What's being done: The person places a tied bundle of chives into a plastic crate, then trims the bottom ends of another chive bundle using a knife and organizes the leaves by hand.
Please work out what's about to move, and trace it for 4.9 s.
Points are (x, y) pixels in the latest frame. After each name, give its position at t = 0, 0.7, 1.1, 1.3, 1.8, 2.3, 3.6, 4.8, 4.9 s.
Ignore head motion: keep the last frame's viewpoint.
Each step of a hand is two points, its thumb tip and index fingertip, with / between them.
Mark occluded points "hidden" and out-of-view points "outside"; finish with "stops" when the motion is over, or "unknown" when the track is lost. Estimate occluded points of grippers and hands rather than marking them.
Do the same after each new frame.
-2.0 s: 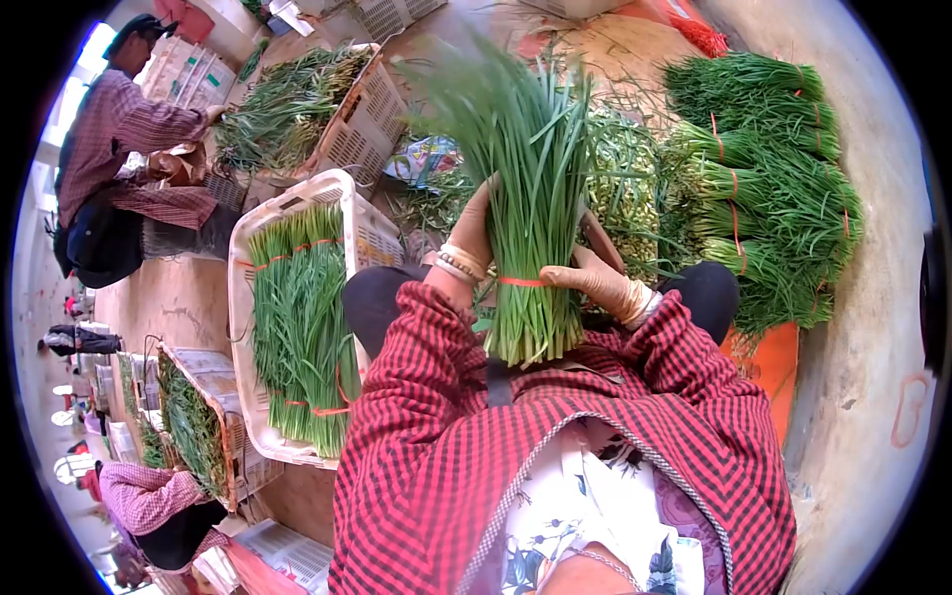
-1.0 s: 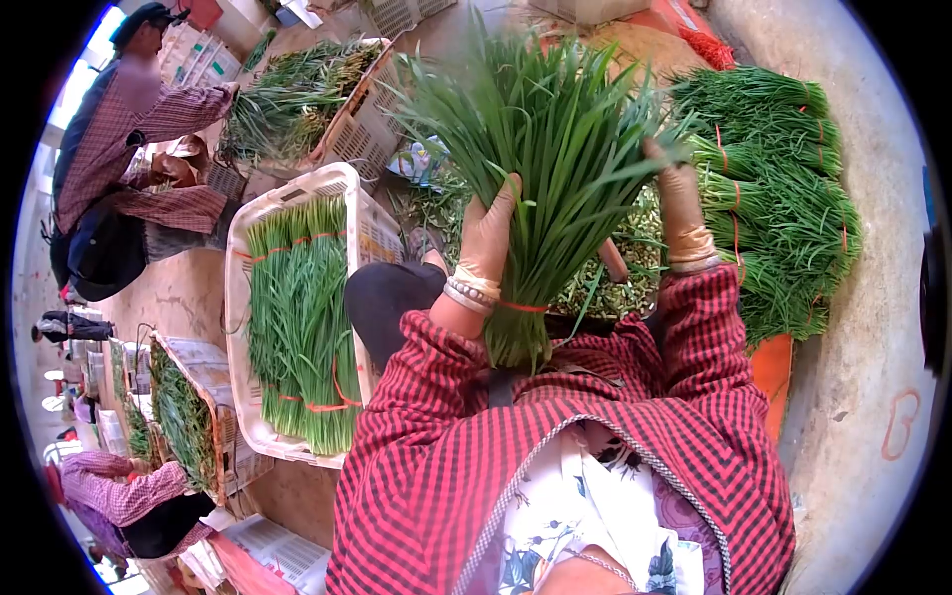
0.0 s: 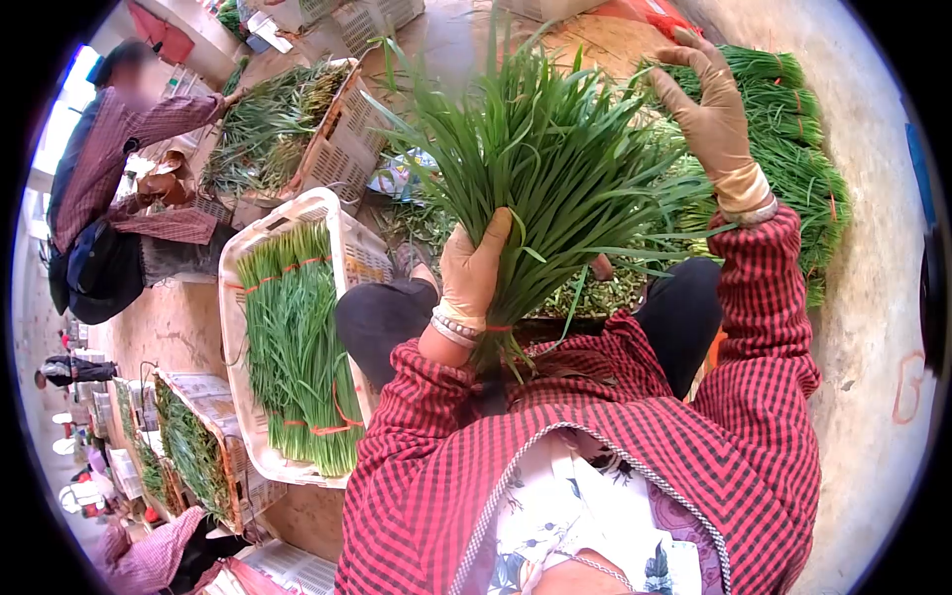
tied chive bundle: (533, 216) (528, 218) (496, 225) (492, 231) (489, 242) (479, 215) (494, 195) (375, 304) (359, 321)
left hand: (498, 214)/(501, 204) (491, 217)/(495, 206) (443, 199)/(467, 196) (431, 204)/(465, 202) (443, 206)/(463, 205) (463, 208)/(465, 211) (470, 215)/(490, 185) (375, 247)/(371, 211) (340, 266)/(350, 231)
right hand: (645, 83)/(655, 62) (663, 103)/(669, 70) (558, 268)/(542, 233) (565, 274)/(556, 246) (550, 279)/(538, 228) (505, 263)/(510, 238) (648, 181)/(612, 143) (402, 276)/(398, 213) (398, 306)/(388, 228)

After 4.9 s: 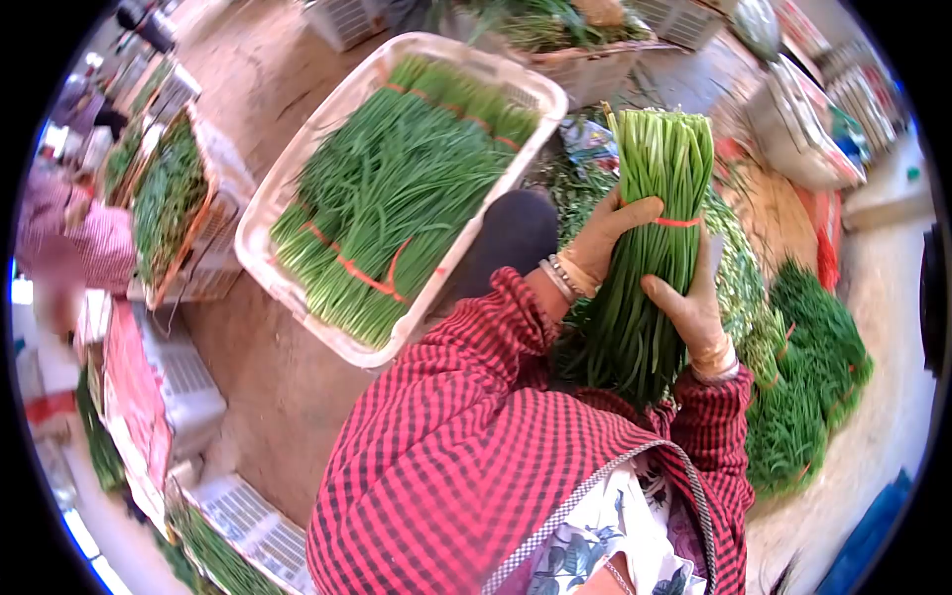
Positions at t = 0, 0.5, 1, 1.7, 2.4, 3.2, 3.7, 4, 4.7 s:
tied chive bundle: (647, 265) (611, 225) (597, 208) (312, 99) (362, 192) (354, 197) (371, 170) stops
left hand: (653, 203)/(665, 184) (556, 184)/(578, 172) (550, 250)/(574, 162) (314, 134)/(285, 80) (357, 243)/(330, 211) (389, 189)/(360, 155) (427, 170)/(416, 163) (430, 163)/(425, 166) (499, 159)/(489, 157)
right hand: (651, 277)/(683, 216) (622, 265)/(636, 224) (620, 252)/(634, 183) (665, 227)/(664, 183) (633, 285)/(633, 257) (628, 297)/(628, 274) (621, 293)/(621, 272) stops

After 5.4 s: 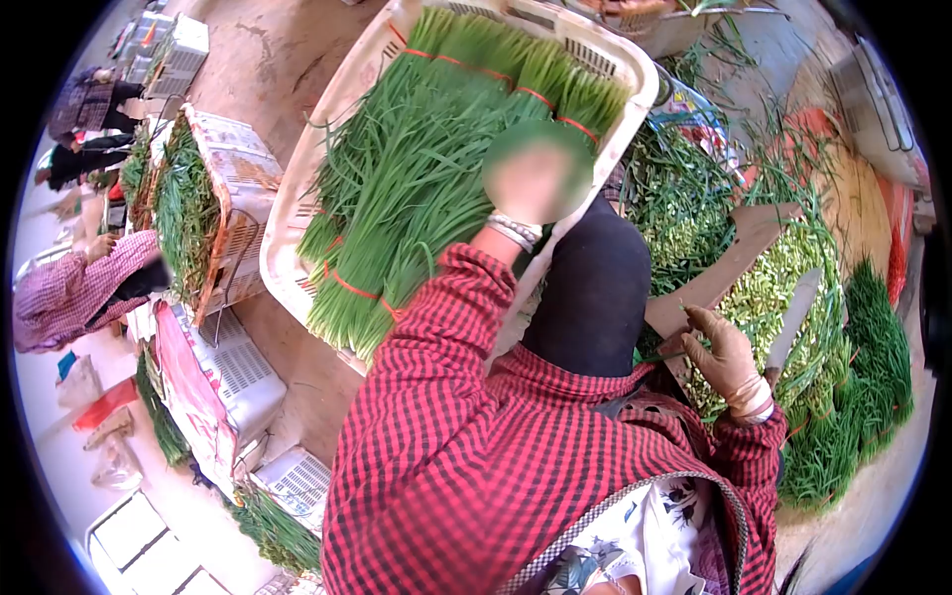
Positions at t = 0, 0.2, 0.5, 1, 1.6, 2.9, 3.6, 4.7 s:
left hand: (562, 173)/(563, 160) (566, 166)/(560, 143) (356, 175)/(352, 172) (366, 210)/(366, 219) (372, 211)/(358, 210) (404, 223)/(362, 211) (406, 226)/(364, 212) unknown
right hand: (688, 340)/(693, 309) (688, 340)/(694, 310) (689, 337)/(696, 303) (675, 350)/(685, 315) (691, 384)/(702, 352) (704, 402)/(714, 375) (695, 404)/(707, 373) (687, 408)/(704, 370)

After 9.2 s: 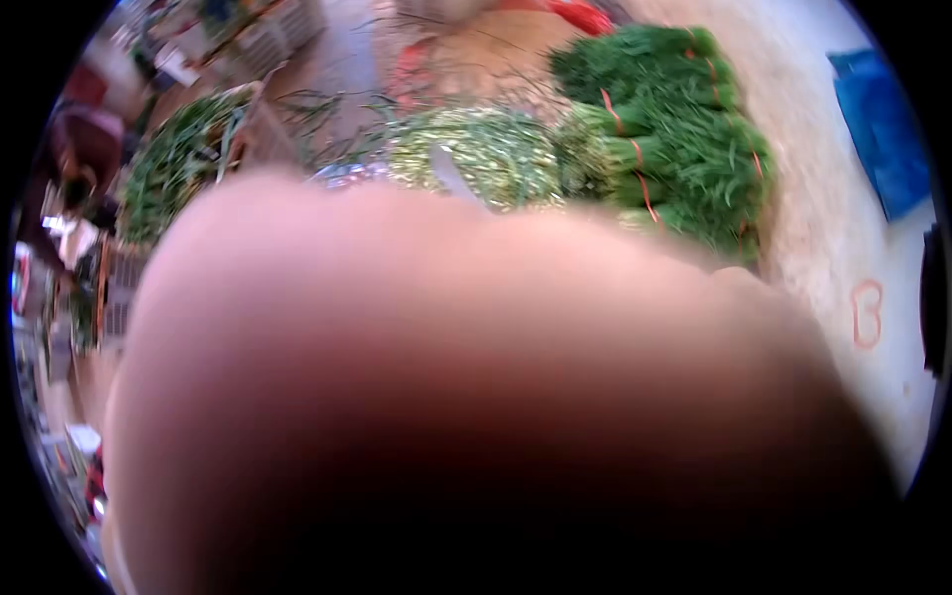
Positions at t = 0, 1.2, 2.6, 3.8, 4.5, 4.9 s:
tied chive bundle: hidden (671, 243) (676, 156) (354, 321) stops
knife with wooden handle: (475, 211) (475, 211) (475, 211) (476, 190) (491, 234) (487, 236)
left hand: (648, 406)/(677, 268) (402, 227)/(370, 211) (545, 219)/(489, 154) (453, 277)/(411, 215) (459, 270)/(409, 220) (457, 265)/(423, 232)
right hand: (468, 328)/(464, 297) (689, 297)/(689, 302) (680, 164)/(696, 130) (503, 238)/(508, 227) (540, 288)/(540, 268) (543, 288)/(542, 268)

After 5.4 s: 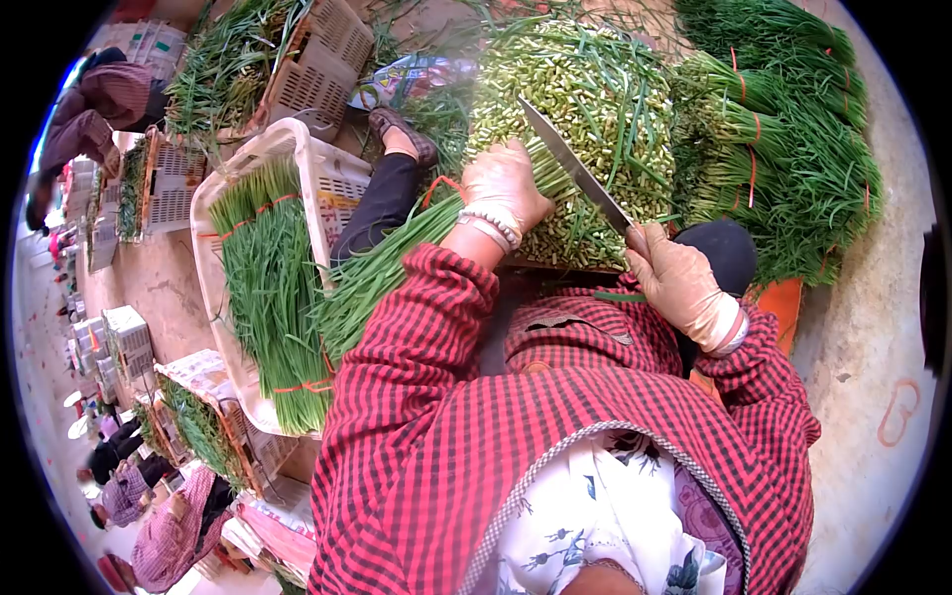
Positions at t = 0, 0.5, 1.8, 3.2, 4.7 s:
tied chive bundle: (414, 245) (423, 237) (583, 170) (338, 192) (496, 175)
knife with wooden handle: (582, 176) (535, 137) hidden (550, 175) hidden
left hand: (544, 204)/(510, 161) (544, 201)/(515, 160) (509, 230)/(523, 218) (294, 204)/(321, 160) (451, 164)/(508, 145)
right hand: (632, 251)/(645, 238) (568, 193)/(580, 187) (621, 200)/(580, 208) (702, 275)/(706, 269) (504, 161)/(491, 117)

